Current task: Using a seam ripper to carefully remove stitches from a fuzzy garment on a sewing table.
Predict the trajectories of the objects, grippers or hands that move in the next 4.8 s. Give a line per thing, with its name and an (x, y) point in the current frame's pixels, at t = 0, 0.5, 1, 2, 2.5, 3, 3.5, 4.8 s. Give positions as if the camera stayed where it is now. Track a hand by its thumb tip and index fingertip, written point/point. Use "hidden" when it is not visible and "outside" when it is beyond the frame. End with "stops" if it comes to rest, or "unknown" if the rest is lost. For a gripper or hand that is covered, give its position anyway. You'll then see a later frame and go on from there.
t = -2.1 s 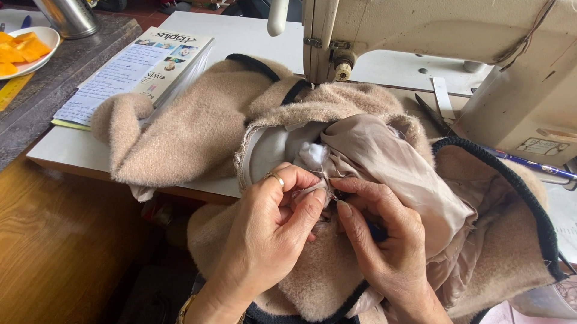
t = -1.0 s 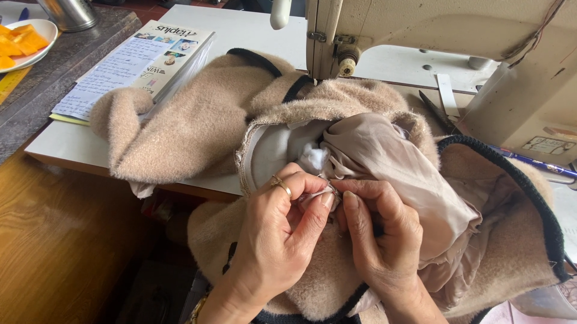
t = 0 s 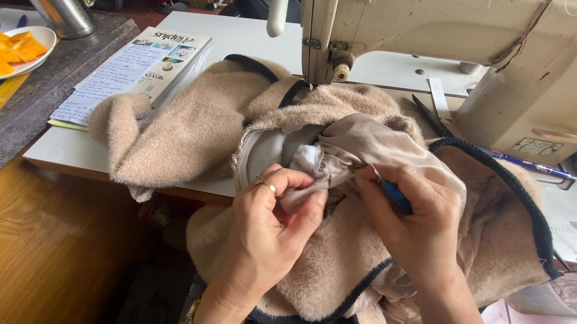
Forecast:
blue-handled seam ripper: (389, 189) (377, 225) (369, 224) (374, 201) (400, 186) (395, 190) (402, 199) (368, 222)
left hand: (323, 197)/(318, 196) (323, 182)/(321, 201) (322, 185)/(321, 200) (316, 192)/(319, 193) (304, 195)/(299, 194) (329, 191)/(295, 170) (323, 183)/(315, 188) (317, 183)/(317, 199)
right hand: (360, 175)/(366, 174) (352, 201)/(336, 172) (344, 203)/(336, 173) (347, 189)/(339, 171) (371, 168)/(375, 171) (366, 177)/(366, 174) (382, 186)/(384, 168) (341, 200)/(330, 175)

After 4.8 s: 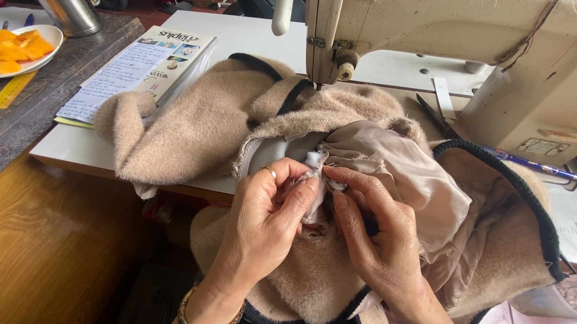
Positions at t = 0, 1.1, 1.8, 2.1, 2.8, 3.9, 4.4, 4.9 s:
blue-handled seam ripper: (365, 218) (360, 191) (381, 187) (376, 195) (361, 215) (357, 214) (363, 196) (368, 179)
left hand: (316, 180)/(315, 195) (311, 181)/(313, 193) (318, 181)/(291, 180) (311, 183)/(308, 183) (310, 179)/(310, 193) (317, 188)/(317, 200) (310, 189)/(317, 197) (295, 185)/(295, 190)
right hand: (338, 196)/(328, 172) (331, 179)/(337, 173) (354, 176)/(359, 172) (346, 214)/(320, 186) (337, 194)/(320, 166) (330, 195)/(325, 186) (339, 175)/(326, 167) (342, 169)/(340, 165)

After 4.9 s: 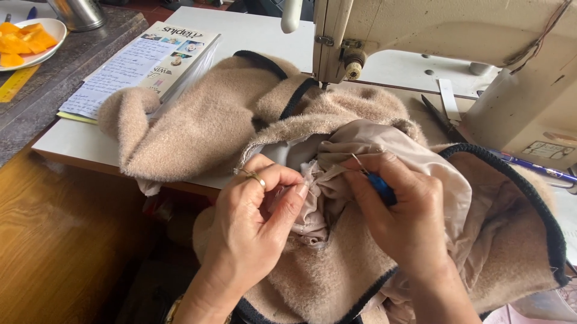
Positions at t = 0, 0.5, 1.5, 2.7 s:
blue-handled seam ripper: (376, 182) (370, 230) (361, 218) (388, 188)
left hand: (303, 187)/(302, 192) (305, 188)/(308, 186) (312, 191)/(315, 196) (296, 191)/(297, 203)
right hand: (349, 172)/(348, 167) (340, 206)/(318, 177) (333, 197)/(321, 180) (355, 183)/(359, 178)

